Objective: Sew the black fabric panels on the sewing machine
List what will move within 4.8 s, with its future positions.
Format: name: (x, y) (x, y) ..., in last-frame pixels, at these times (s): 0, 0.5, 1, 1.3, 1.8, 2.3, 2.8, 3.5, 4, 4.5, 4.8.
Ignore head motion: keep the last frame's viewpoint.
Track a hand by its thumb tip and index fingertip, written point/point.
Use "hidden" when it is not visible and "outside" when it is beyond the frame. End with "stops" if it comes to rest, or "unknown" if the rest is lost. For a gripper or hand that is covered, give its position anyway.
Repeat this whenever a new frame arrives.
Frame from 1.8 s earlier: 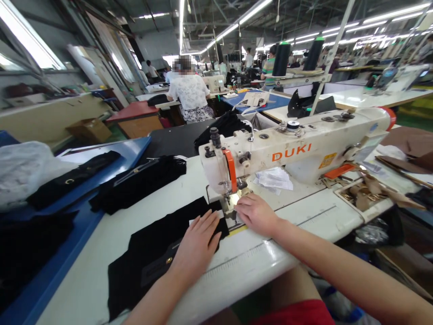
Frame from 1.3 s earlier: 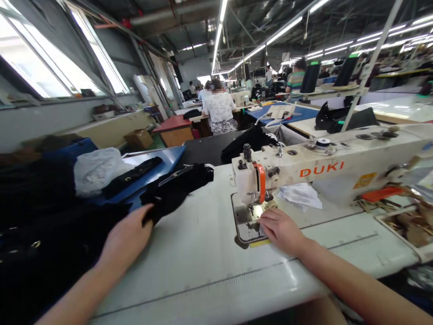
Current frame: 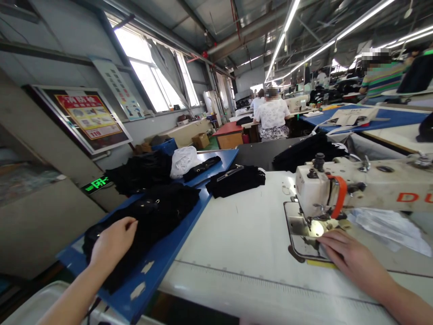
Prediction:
black fabric panel: (125, 237) (230, 241) (259, 235) stops
white label strip: hidden hidden hidden hidden (383, 223) (355, 228) (308, 249) (292, 228) (292, 227) (296, 228) (297, 227)
left hand: (134, 221)/(136, 226) (255, 223)/(254, 228) (291, 247)/(293, 229) (289, 248)/(291, 229) (295, 251)/(303, 239) (297, 259)/(303, 240) (303, 250)/(314, 243) (299, 235)/(304, 240) (299, 234)/(306, 237) (305, 236)/(313, 241) (307, 236)/(313, 239)
right hand: (324, 244)/(315, 242) (323, 239)/(316, 242) (335, 238)/(327, 238) (331, 243)/(320, 234) (385, 236)/(386, 243) (370, 236)/(365, 240) (316, 251)/(311, 253) (311, 273)/(303, 250) stops

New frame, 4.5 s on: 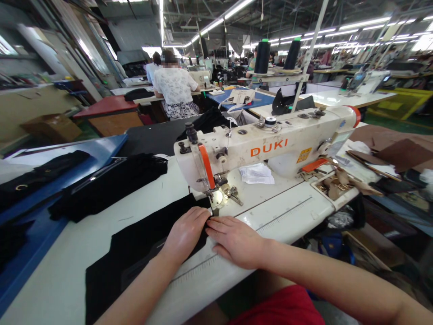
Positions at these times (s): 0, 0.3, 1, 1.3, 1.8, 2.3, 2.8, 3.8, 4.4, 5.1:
black fabric panel: (143, 253) (143, 253) (144, 252) (146, 252) (148, 249) (151, 246) (153, 240) (148, 240) (95, 291) (106, 182)
white label strip: (196, 216) (197, 214) (197, 214) (196, 215) (197, 214) (198, 212) (198, 207) (193, 204) (161, 252) hidden
left hand: (204, 220)/(213, 219) (206, 218)/(213, 217) (206, 218)/(212, 215) (205, 219)/(212, 215) (207, 223)/(209, 211) (209, 220)/(212, 209) (209, 215)/(212, 204) (205, 215)/(209, 203) (100, 304)/(129, 268) (88, 219)/(70, 200)
right hand: (211, 251)/(204, 233) (211, 250)/(204, 233) (213, 239)/(207, 231) (215, 218)/(213, 216) (215, 216)/(215, 215) (216, 211)/(217, 213) (215, 206)/(217, 208) (219, 208)/(219, 210) (220, 212)/(218, 216) (221, 215)/(216, 216)

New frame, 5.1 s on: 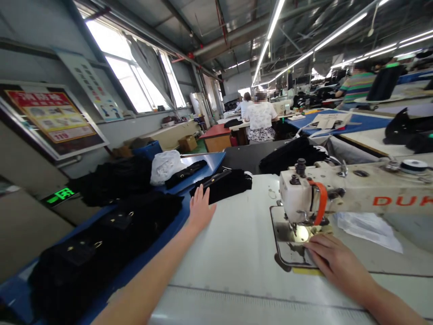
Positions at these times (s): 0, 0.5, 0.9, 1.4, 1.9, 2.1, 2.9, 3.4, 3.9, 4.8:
black fabric panel: (91, 248) (90, 247) (89, 247) (94, 246) (100, 233) (119, 223) (205, 260) (240, 254) (247, 249) (247, 249)
white label strip: hidden hidden hidden hidden hidden hidden hidden hidden (360, 219) (326, 238)
right hand: (310, 250)/(302, 248) (309, 252)/(302, 250) (309, 252)/(302, 251) (310, 251)/(303, 251) (310, 249)/(302, 251) (311, 248)/(302, 250) (309, 246)/(304, 250) (322, 238)/(315, 238) (374, 231)/(369, 233) (344, 243)/(347, 247)

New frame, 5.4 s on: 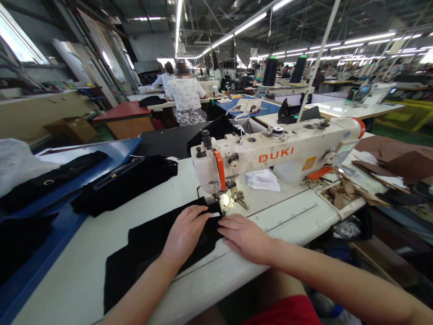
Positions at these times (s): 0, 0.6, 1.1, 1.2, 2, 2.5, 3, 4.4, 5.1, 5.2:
black fabric panel: (159, 250) (159, 247) (159, 247) (159, 247) (160, 247) (165, 236) (164, 237) (158, 233) (123, 227) (80, 183)
white label strip: (210, 216) (209, 216) (206, 216) (206, 216) (209, 216) (210, 207) (206, 209) (202, 205) hidden hidden
left hand: (205, 219)/(212, 216) (213, 222)/(218, 223) (213, 220)/(219, 221) (213, 220)/(219, 221) (214, 212)/(217, 202) (216, 203)/(218, 199) (217, 218)/(221, 208) (212, 214)/(215, 205) (93, 242)/(109, 222) (71, 197)/(76, 182)
right hand: (224, 239)/(217, 232) (224, 238)/(220, 234) (226, 239)/(219, 235) (226, 237)/(219, 235) (223, 224)/(221, 223) (224, 214)/(224, 214) (225, 213)/(222, 212) (228, 209)/(226, 211) (228, 212)/(225, 216) (228, 212)/(225, 216)

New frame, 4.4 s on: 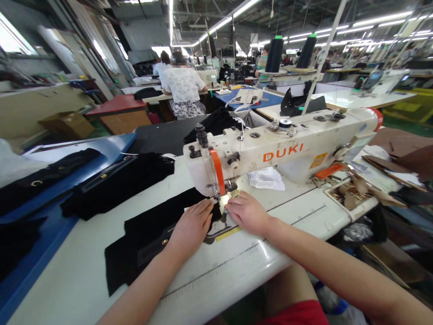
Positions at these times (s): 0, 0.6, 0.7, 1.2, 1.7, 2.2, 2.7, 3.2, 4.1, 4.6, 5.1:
black fabric panel: (156, 237) (119, 231) (66, 187) (119, 183) (115, 184) stops
black fabric panel: hidden hidden hidden hidden hidden (134, 265) (158, 259) (156, 250) (154, 255) stops
white label strip: hidden hidden hidden hidden hidden hidden hidden hidden (267, 178) (237, 203) (221, 220)
left hand: (212, 216)/(216, 206) (81, 253)/(99, 230) (49, 206)/(56, 188) (75, 216)/(67, 198) unknown
right hand: (229, 211)/(227, 213) (230, 215)/(226, 218) (230, 215)/(226, 219) (231, 218)/(225, 219) (230, 219)/(225, 220) (180, 266)/(179, 251) (205, 232)/(204, 228) (267, 188)/(261, 186) (270, 179)/(267, 181) (251, 204)/(250, 207) (226, 231)/(221, 213)

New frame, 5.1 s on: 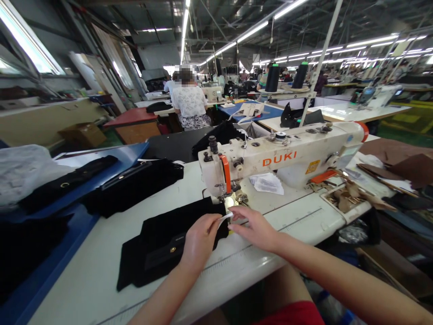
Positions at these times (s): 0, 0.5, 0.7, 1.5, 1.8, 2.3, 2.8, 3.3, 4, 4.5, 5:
white label strip: (225, 218) (218, 215) (211, 210) (216, 215) (216, 216) (218, 215) (218, 216) (211, 219) (215, 207) stops
white label strip: hidden (233, 212) (264, 184) (266, 181) stops
left hand: (220, 220)/(223, 220) (211, 216)/(214, 216) (206, 214)/(209, 212) (217, 221)/(222, 224) (217, 220)/(221, 221) (217, 219)/(224, 219) (218, 221)/(225, 220) (219, 234)/(223, 222) (223, 224)/(225, 210) stops
right hand: (229, 227)/(225, 212) (245, 210)/(239, 211) (267, 188)/(264, 186) (226, 243)/(220, 238) (229, 241)/(221, 236) (230, 241)/(222, 236) (230, 241)/(222, 236) (227, 224)/(225, 224) (228, 212)/(227, 213) stops

